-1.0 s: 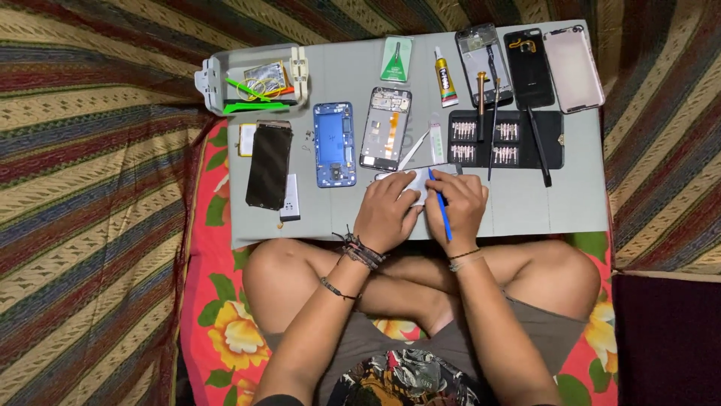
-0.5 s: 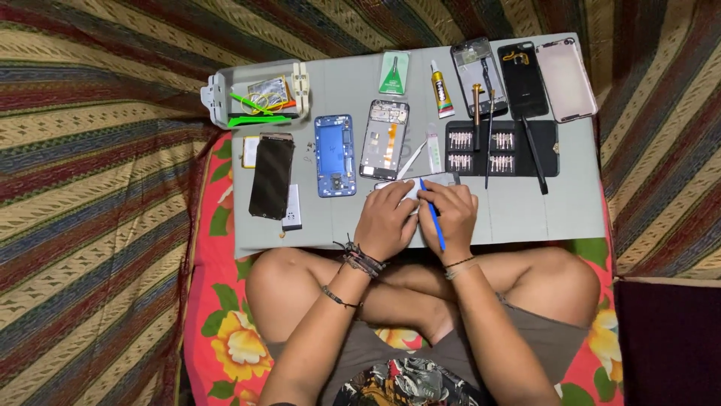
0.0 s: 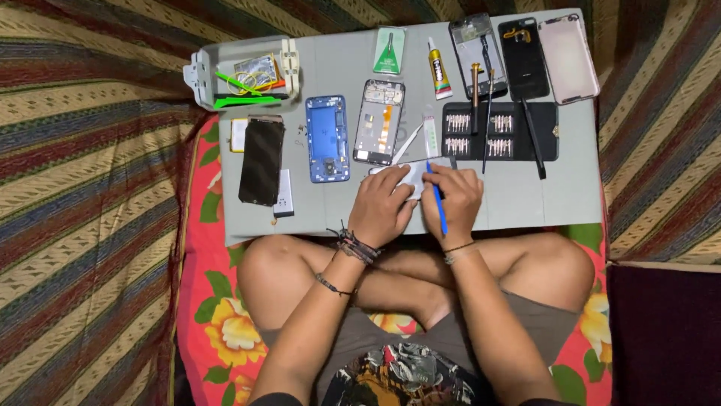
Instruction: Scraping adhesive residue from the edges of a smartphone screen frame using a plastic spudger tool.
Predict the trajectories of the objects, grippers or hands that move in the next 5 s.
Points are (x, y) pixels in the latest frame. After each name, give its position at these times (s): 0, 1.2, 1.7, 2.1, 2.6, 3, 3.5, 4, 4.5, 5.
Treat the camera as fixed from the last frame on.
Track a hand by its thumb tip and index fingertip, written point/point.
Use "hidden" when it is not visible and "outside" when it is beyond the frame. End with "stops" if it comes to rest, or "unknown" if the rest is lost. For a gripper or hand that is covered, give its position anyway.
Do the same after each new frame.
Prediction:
blue plastic spudger: (437, 198) (458, 173) (453, 171) (448, 171) (449, 168) (445, 169) (444, 172) (456, 169) stops
right hand: (427, 184)/(422, 180) (440, 171)/(438, 160) (435, 169)/(431, 158) (430, 168)/(426, 159) (431, 169)/(427, 161) (427, 170)/(422, 165) (427, 173)/(422, 169) (438, 169)/(434, 166) stops

